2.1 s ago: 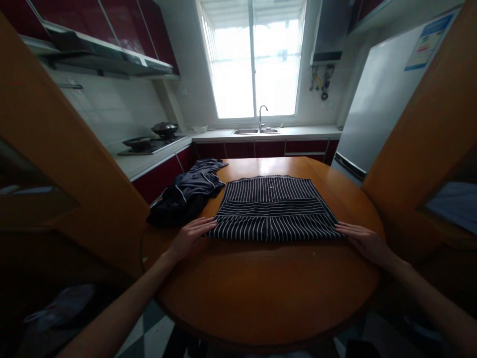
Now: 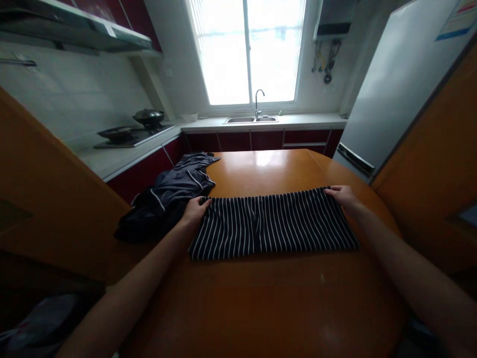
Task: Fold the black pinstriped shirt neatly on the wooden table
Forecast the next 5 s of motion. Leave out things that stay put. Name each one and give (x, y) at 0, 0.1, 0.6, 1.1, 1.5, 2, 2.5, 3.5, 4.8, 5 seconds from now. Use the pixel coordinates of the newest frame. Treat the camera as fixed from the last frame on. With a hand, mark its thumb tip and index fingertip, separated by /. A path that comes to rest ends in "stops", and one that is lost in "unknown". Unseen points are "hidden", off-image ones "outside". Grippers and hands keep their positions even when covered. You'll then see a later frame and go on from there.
left hand: (215, 201)/(210, 205) (216, 200)/(211, 204) (210, 203)/(205, 200) (195, 257)/(191, 256) (196, 259)/(198, 260) (182, 260)/(182, 261) (204, 209)/(207, 205) (217, 201)/(216, 193) (258, 208)/(258, 196) (274, 212)/(274, 200)
right hand: (323, 192)/(326, 191) (321, 192)/(324, 191) (321, 193)/(323, 192) (351, 240)/(352, 242) (353, 244)/(351, 245) (358, 243)/(353, 241) (329, 201)/(328, 199) (322, 192)/(324, 191) (290, 204)/(291, 192) (275, 215)/(273, 202)

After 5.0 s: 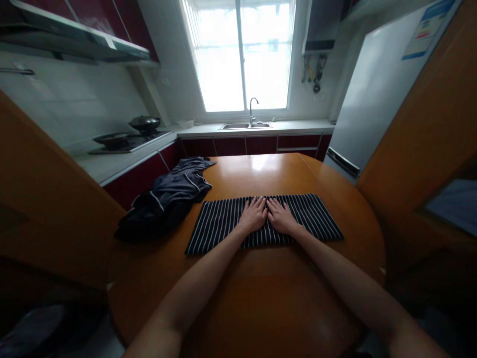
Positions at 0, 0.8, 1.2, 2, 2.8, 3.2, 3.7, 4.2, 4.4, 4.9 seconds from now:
black pinstriped shirt: (262, 222) (262, 222) (262, 222) (263, 220) (262, 222) (262, 222) (262, 217) (265, 167) (264, 211) (265, 222)
left hand: (267, 209)/(267, 199) (238, 211)/(235, 201) (253, 223)/(252, 211) (225, 205)/(223, 199) (223, 210)/(218, 209) (219, 213)/(217, 210) (218, 204)/(216, 202) unknown
right hand: (268, 212)/(267, 201) (280, 205)/(282, 195) (267, 219)/(269, 207) (300, 200)/(300, 195) (304, 204)/(305, 202) (307, 206)/(307, 203) (304, 199)/(306, 197) (315, 167)/(314, 170) (325, 205)/(316, 207) (342, 233)/(327, 230)

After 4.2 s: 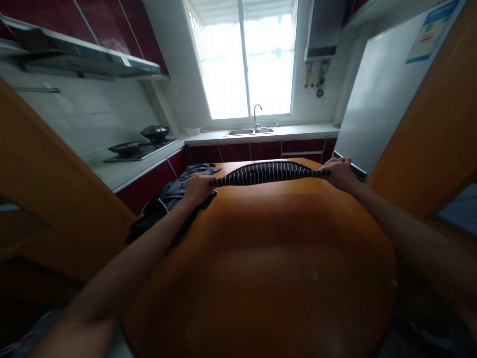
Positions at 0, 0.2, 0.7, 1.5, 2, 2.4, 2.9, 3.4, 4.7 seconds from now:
black pinstriped shirt: (268, 173) (268, 217) (269, 229) stops
right hand: (319, 173)/(319, 175) (331, 212)/(321, 213) (349, 241)/(334, 238) (276, 219)/(277, 209) (306, 203)/(314, 197) (275, 218)/(275, 207) (278, 216)/(281, 206) (278, 215)/(282, 205) (325, 212)/(330, 212)

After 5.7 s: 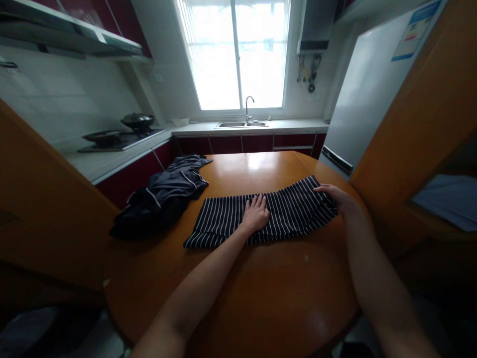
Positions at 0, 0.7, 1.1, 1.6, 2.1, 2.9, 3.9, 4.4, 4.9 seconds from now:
black pinstriped shirt: (265, 216) (240, 220) (236, 219) (236, 216) (230, 221) stops
left hand: (267, 210)/(267, 198) (227, 182)/(238, 185) (219, 206)/(222, 196) (223, 205)/(218, 194) (212, 215)/(210, 201) (211, 217)/(210, 206) unknown
right hand: (313, 191)/(311, 192) (229, 190)/(231, 189) (216, 222)/(212, 218) (261, 190)/(256, 188) (247, 192)/(248, 197) (254, 217)/(250, 205) (266, 236)/(246, 221) (264, 235)/(245, 222) (264, 238)/(252, 221)

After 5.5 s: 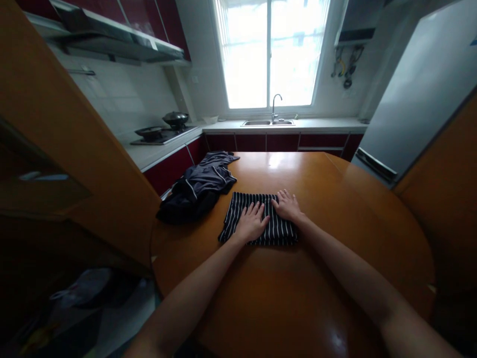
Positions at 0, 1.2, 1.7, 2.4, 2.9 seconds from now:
black pinstriped shirt: (259, 219) (259, 219) (259, 219) (258, 218) (303, 203)
left hand: (269, 218)/(265, 206) (259, 205)/(254, 196) (233, 201)/(233, 199) (235, 217)/(231, 214) (277, 202)/(274, 201)
right hand: (273, 200)/(277, 194) (272, 204)/(275, 195) (298, 195)/(295, 193) (286, 211)/(287, 209) (325, 199)/(327, 194)

